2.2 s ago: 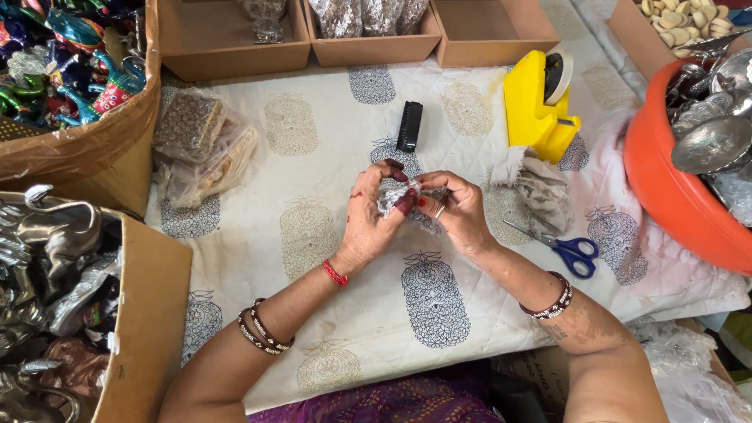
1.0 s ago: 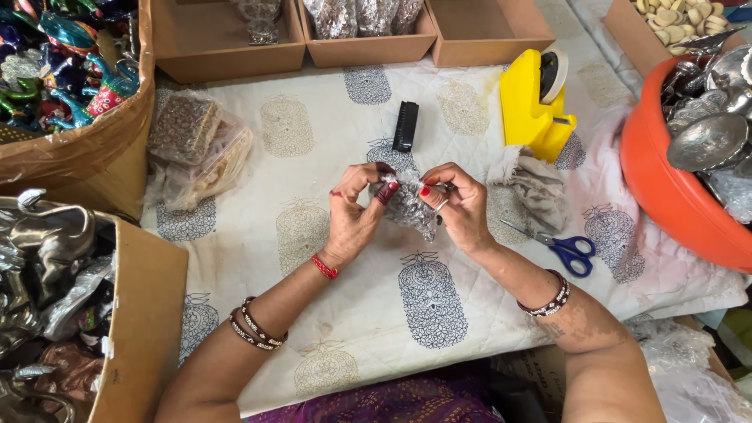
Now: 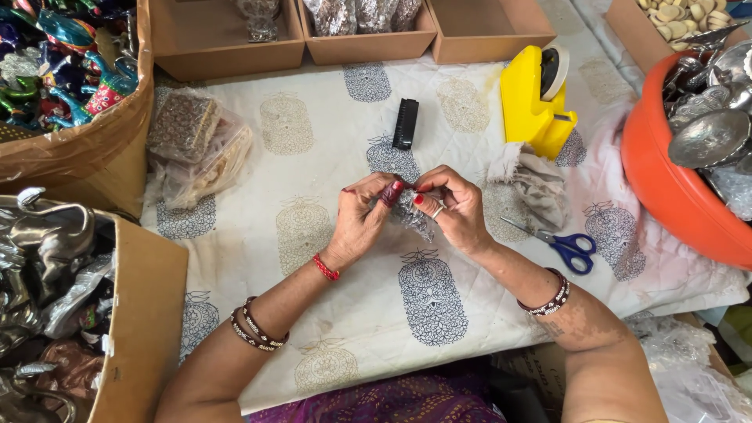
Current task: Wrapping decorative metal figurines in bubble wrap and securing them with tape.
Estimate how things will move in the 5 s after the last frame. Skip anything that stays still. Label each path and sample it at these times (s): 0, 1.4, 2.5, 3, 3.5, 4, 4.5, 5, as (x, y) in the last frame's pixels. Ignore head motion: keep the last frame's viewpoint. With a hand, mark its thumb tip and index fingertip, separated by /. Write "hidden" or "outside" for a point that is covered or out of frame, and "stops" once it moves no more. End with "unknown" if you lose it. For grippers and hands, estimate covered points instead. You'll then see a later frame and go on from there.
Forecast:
bubble-wrapped silver figurine: (409, 209) (412, 205) (408, 193) (407, 190) (414, 190) (404, 190) stops
left hand: (398, 190)/(401, 189) (403, 200)/(405, 189) (393, 179)/(399, 171) (394, 185)/(401, 164) (394, 188)/(399, 173) (385, 174)/(394, 168) stops
right hand: (417, 199)/(419, 192) (417, 193)/(428, 188) (432, 181)/(435, 162) (405, 201)/(407, 172) (411, 197)/(404, 174) (585, 104)/(590, 99) (569, 103)/(560, 106) (561, 105)/(560, 103)

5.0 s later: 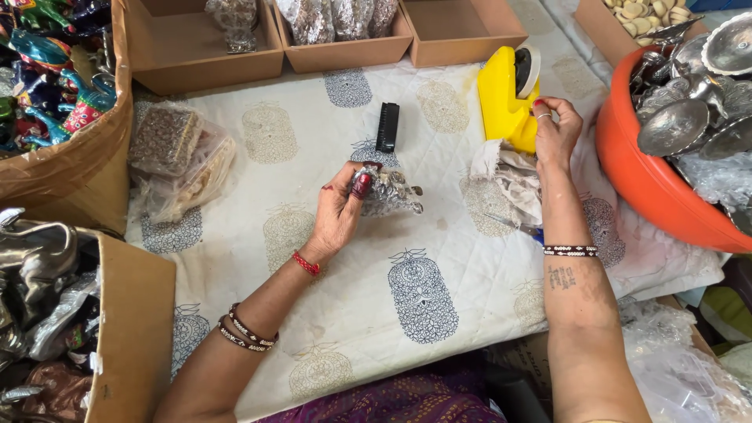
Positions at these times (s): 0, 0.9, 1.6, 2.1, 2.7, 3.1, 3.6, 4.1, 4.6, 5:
bubble-wrapped silver figurine: (388, 193) (389, 193) (389, 195) (385, 194) (395, 225) (381, 201) (381, 197) (384, 194) stops
left hand: (367, 177)/(375, 175) (369, 177)/(377, 173) (370, 179)/(377, 174) (365, 177)/(374, 176) (387, 213)/(389, 197) (375, 186)/(368, 180) (378, 199)/(372, 183) (383, 197)/(377, 182) (391, 206)/(388, 182) (382, 195)/(380, 178)
right hand: (537, 103)/(536, 101) (541, 111)/(542, 119) (539, 132)/(537, 133) (529, 138)/(526, 137) (408, 197)/(407, 195) (395, 198)/(393, 196) (392, 204)/(391, 199) (410, 193)/(411, 192) (401, 199)/(407, 205) (399, 196)/(400, 200)

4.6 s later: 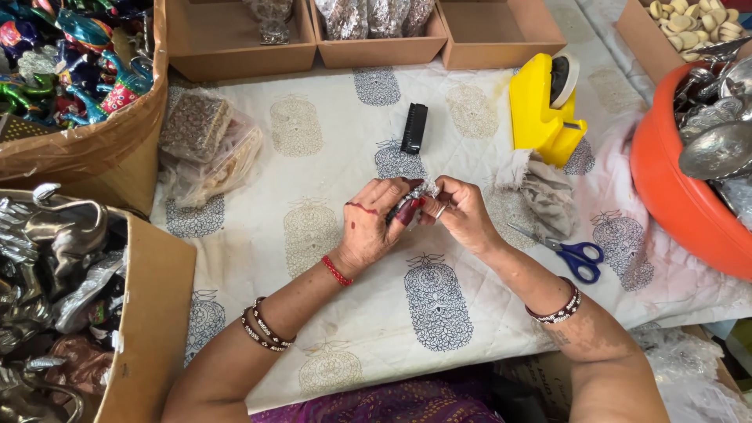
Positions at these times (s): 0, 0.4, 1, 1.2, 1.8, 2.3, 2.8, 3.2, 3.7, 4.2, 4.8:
bubble-wrapped silver figurine: (415, 197) (410, 196) (414, 198) (416, 201) (413, 195) (418, 196) (417, 200) (417, 197) (410, 196) (390, 182) (422, 185)
left hand: (413, 206)/(412, 182) (405, 195)/(404, 177) (411, 203)/(410, 186) (416, 210)/(410, 192) (413, 202)/(407, 187) (411, 203)/(413, 192) (420, 210)/(411, 194) (417, 207)/(411, 192) (403, 193)/(399, 181) (368, 171)/(373, 168) (422, 214)/(422, 178)
right hand: (423, 200)/(429, 206) (421, 197)/(421, 201) (443, 188)/(445, 189) (435, 200)/(443, 196) (429, 226)/(434, 222) (420, 209)/(425, 212) (420, 209)/(424, 211) (418, 210)/(424, 212) (410, 206)/(406, 199) (408, 209)/(412, 196) (430, 197)/(431, 196)

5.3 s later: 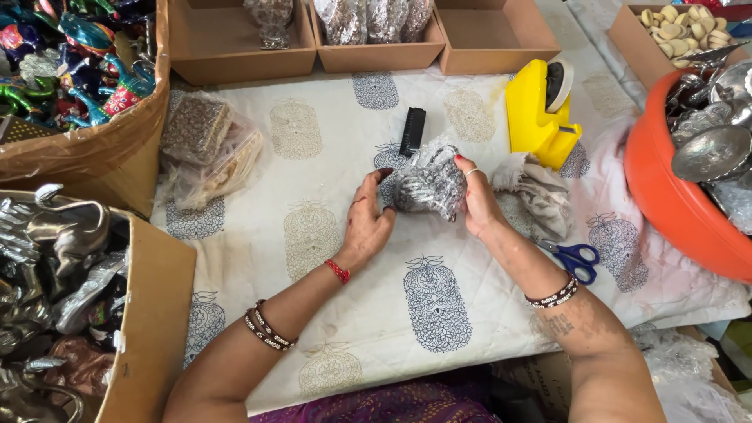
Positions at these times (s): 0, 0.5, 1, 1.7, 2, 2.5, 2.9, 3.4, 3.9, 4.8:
bubble-wrapped silver figurine: (427, 184) (422, 192) (416, 188) (422, 181) (423, 179) (423, 176) (418, 176) (405, 189) (408, 181) (286, 82)
left hand: (384, 212)/(387, 172) (415, 225)/(397, 167) (404, 215)/(390, 164) (402, 212)/(406, 171) (391, 202)/(399, 177) (403, 217)/(410, 182) (423, 227)/(416, 173) (421, 224)/(407, 172) (410, 205)/(396, 157) (305, 113)/(278, 75)
right hand: (460, 158)/(439, 164) (453, 174)/(429, 169) (449, 164)/(429, 158) (450, 179)/(448, 155) (430, 182)/(448, 146) (438, 184)/(426, 159) (432, 182)/(428, 154) (430, 183)/(412, 168) (433, 180)/(415, 162) (411, 194)/(408, 185)

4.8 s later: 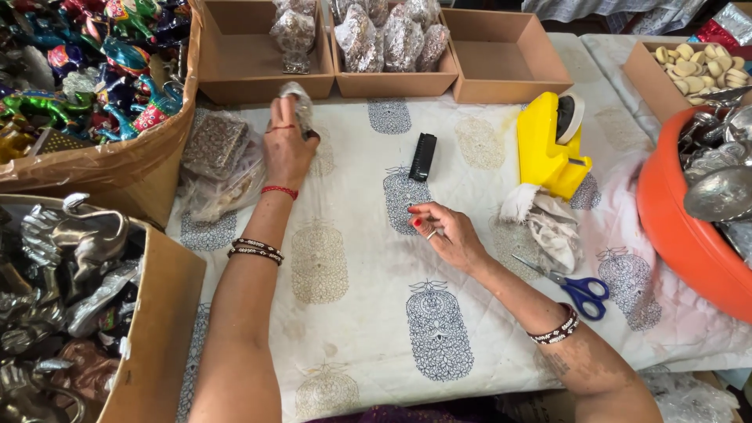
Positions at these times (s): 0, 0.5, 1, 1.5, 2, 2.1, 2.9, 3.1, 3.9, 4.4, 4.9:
left hand: (315, 138)/(290, 102) (306, 131)/(284, 97) (312, 133)/(287, 88) (361, 204)/(365, 178) (363, 208)/(364, 185) (364, 209)/(365, 186) (359, 209)/(358, 187) (358, 208)/(358, 185) (345, 188)/(336, 162) (375, 267)/(365, 206) (70, 375)/outside
right hand: (413, 221)/(411, 211) (409, 229)/(408, 217) (407, 227)/(406, 217) (405, 228)/(404, 218) (648, 141)/(666, 131) (683, 146)/(704, 132) (728, 182)/(721, 198) (702, 170)/(727, 179) (435, 220)/(435, 189) stops

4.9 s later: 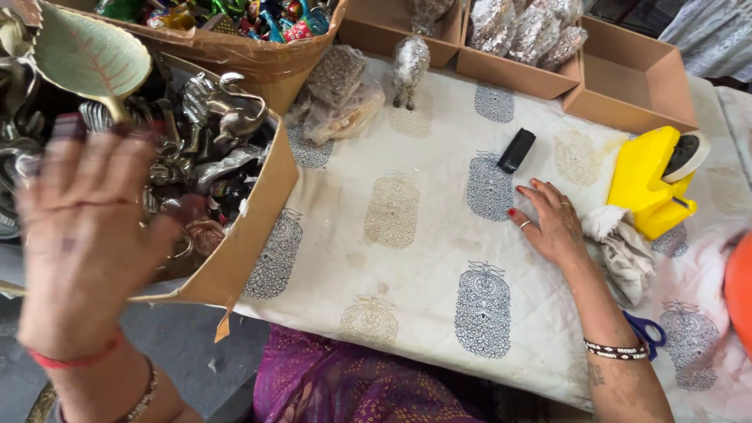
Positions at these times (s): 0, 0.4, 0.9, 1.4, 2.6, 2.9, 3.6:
dark metal lion figurine: (87, 204) (92, 198) (88, 225) (327, 202) (332, 214) stops
dark metal lion figurine: (223, 108) (223, 108) (223, 108) (223, 108) (241, 106) (238, 106) (240, 129)
left hand: (208, 212)/(163, 151) (116, 206)/(80, 172) (58, 237)/(52, 220) (340, 230)/(349, 211) (244, 133)/(247, 94) (249, 105)/(237, 93) (236, 96)/(221, 35)

